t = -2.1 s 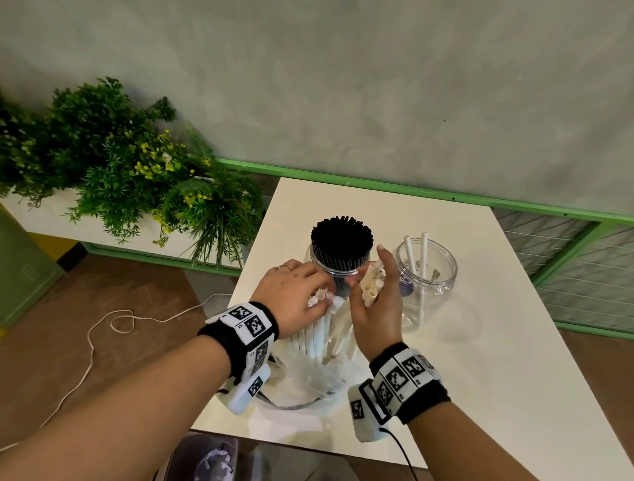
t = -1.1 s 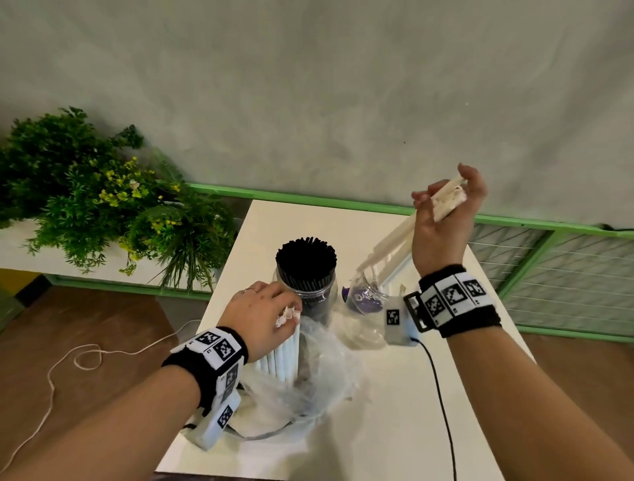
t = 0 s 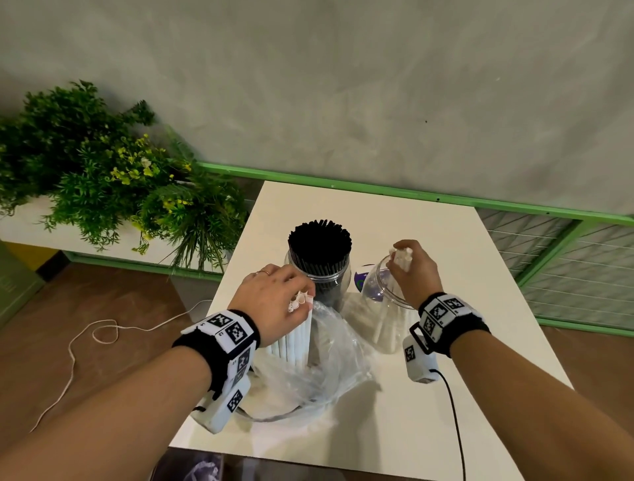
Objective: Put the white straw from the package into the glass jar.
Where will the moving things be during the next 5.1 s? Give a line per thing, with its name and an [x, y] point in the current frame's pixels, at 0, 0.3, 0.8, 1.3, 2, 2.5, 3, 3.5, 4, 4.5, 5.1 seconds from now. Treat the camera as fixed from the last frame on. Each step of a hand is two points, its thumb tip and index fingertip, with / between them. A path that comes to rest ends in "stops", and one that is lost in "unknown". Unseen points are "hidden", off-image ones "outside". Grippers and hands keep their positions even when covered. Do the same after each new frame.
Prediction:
large bundle of white straws: [294, 334] [294, 334] [296, 337] [295, 337] [295, 338] [294, 338] [292, 335] [289, 336] [288, 334] [288, 334] [278, 337]
left hand: [309, 304]/[309, 299] [309, 304]/[309, 300] [310, 307]/[310, 303] [309, 309]/[308, 303] [310, 309]/[311, 303] [309, 308]/[310, 302] [305, 305]/[306, 299] [303, 306]/[303, 299] [303, 304]/[304, 300] [302, 305]/[303, 297] [286, 312]/[293, 280]
right hand: [391, 261]/[395, 247] [384, 266]/[391, 249] [397, 253]/[407, 241] [426, 246]/[416, 234] [406, 245]/[407, 243] [423, 234]/[421, 229] [424, 258]/[436, 237] [406, 250]/[407, 242] [404, 249]/[402, 233] [362, 274]/[355, 254] [283, 323]/[282, 296]

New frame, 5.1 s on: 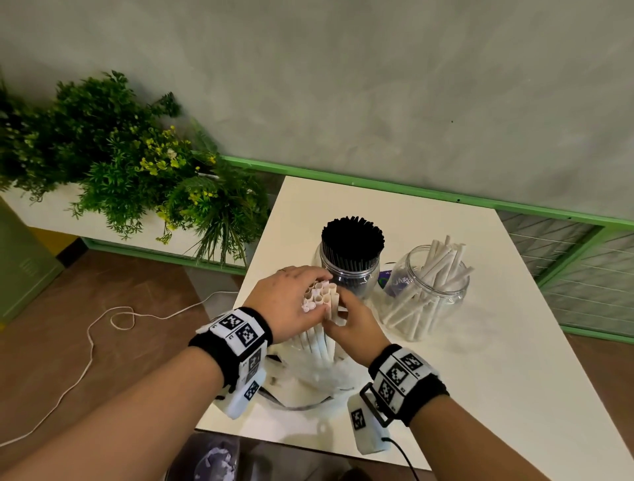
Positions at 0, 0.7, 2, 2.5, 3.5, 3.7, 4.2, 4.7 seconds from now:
small bunch of white straws: hidden [336, 326] [337, 315] [344, 311] [345, 323] [348, 316] [384, 292] [508, 214]
left hand: [326, 305]/[331, 274] [325, 304]/[336, 270] [313, 291]/[318, 281] [320, 295]/[315, 288] [330, 299]/[326, 292] [330, 299]/[324, 294] [328, 301]/[323, 295] [334, 295]/[329, 291]
right hand: [319, 316]/[319, 290] [317, 321]/[316, 292] [321, 294]/[322, 282] [336, 285]/[354, 245] [344, 290]/[337, 274] [349, 280]/[344, 265] [411, 259]/[401, 245] [579, 191]/[610, 161]

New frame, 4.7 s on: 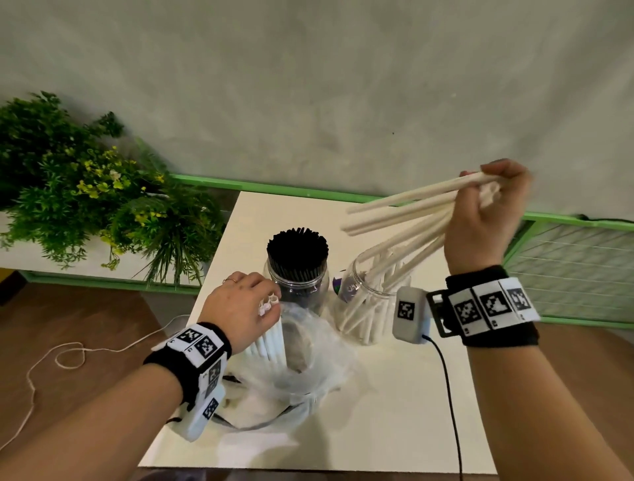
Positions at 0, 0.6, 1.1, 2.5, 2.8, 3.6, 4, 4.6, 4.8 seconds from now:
small bunch of white straws: [421, 216] [394, 251] [371, 284] hidden hidden hidden hidden hidden hidden
left hand: [276, 307]/[274, 303] [287, 301]/[282, 300] [286, 298]/[279, 298] [279, 301]/[275, 298] stops
right hand: [475, 193]/[491, 166] [421, 224]/[417, 204] [377, 246]/[374, 234] [399, 248]/[396, 256] [362, 267]/[387, 252] [399, 243]/[394, 230] [389, 261]/[390, 238] [352, 263]/[357, 236] [355, 255]/[361, 244]

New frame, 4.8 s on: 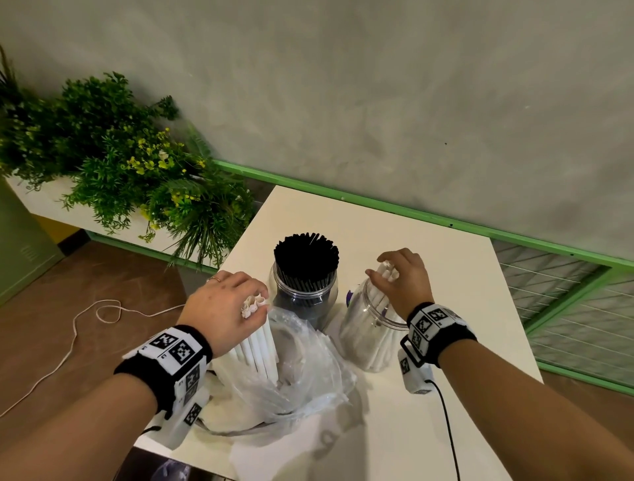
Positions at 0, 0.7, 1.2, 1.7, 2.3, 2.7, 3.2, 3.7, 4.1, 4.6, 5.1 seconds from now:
right hand: [369, 273]/[379, 262] [397, 260]/[400, 258] [394, 258]/[394, 258] [384, 320]/[386, 312] [412, 274]/[411, 260] [382, 304]/[383, 279] [403, 262]/[409, 259] [417, 280]/[426, 265] [374, 281]/[385, 251] [396, 256]/[400, 251] [395, 254]/[401, 235]

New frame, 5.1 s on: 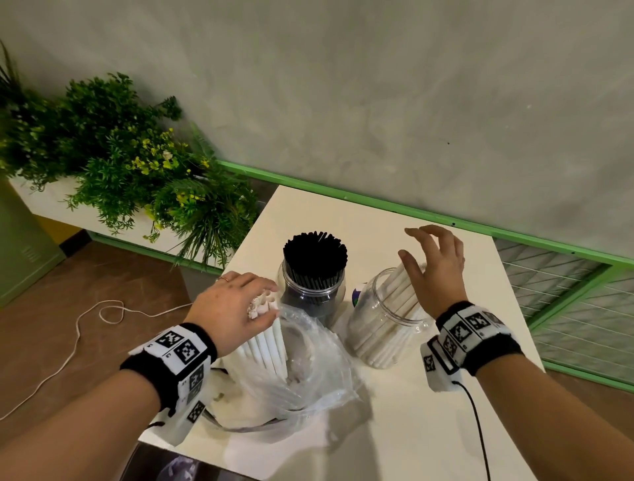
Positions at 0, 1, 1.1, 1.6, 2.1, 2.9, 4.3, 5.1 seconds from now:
large bundle of white straws: [266, 341] [250, 346] [248, 349] [246, 342] [248, 345] [255, 337] [272, 340] [275, 343]
small bunch of white straws: hidden [279, 343] [277, 345] [272, 341] [280, 342] [403, 249] [384, 305] hidden
left hand: [276, 312]/[275, 296] [265, 317]/[270, 296] [260, 314]/[266, 299] [258, 308]/[264, 298] [262, 313]/[270, 306] [268, 308]/[277, 301] [286, 306]/[288, 303] [290, 306]/[292, 302]
right hand: [404, 251]/[409, 233] [260, 328]/[270, 312] [262, 328]/[272, 318] [276, 314]/[274, 285] [284, 305]/[280, 290] [452, 204]/[452, 179] [390, 272]/[391, 247] [384, 280]/[390, 254]

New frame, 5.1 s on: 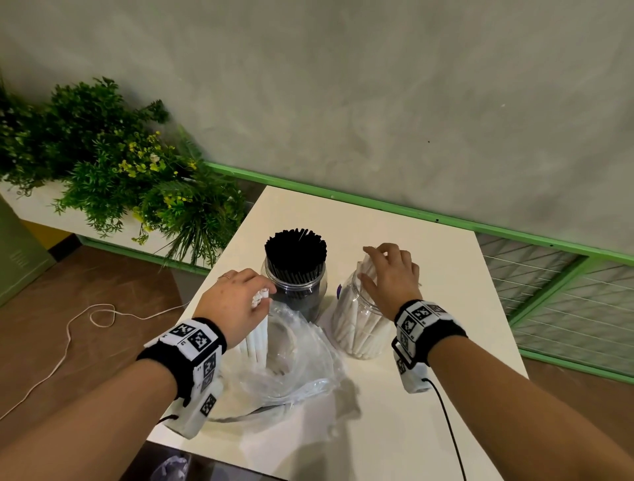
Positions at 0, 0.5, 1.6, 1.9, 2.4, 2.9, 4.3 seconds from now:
right hand: [362, 273]/[368, 248] [364, 287]/[361, 262] [362, 262]/[368, 255] [365, 261]/[370, 255] [363, 259]/[371, 250] [372, 287]/[377, 241] [365, 262]/[376, 245]

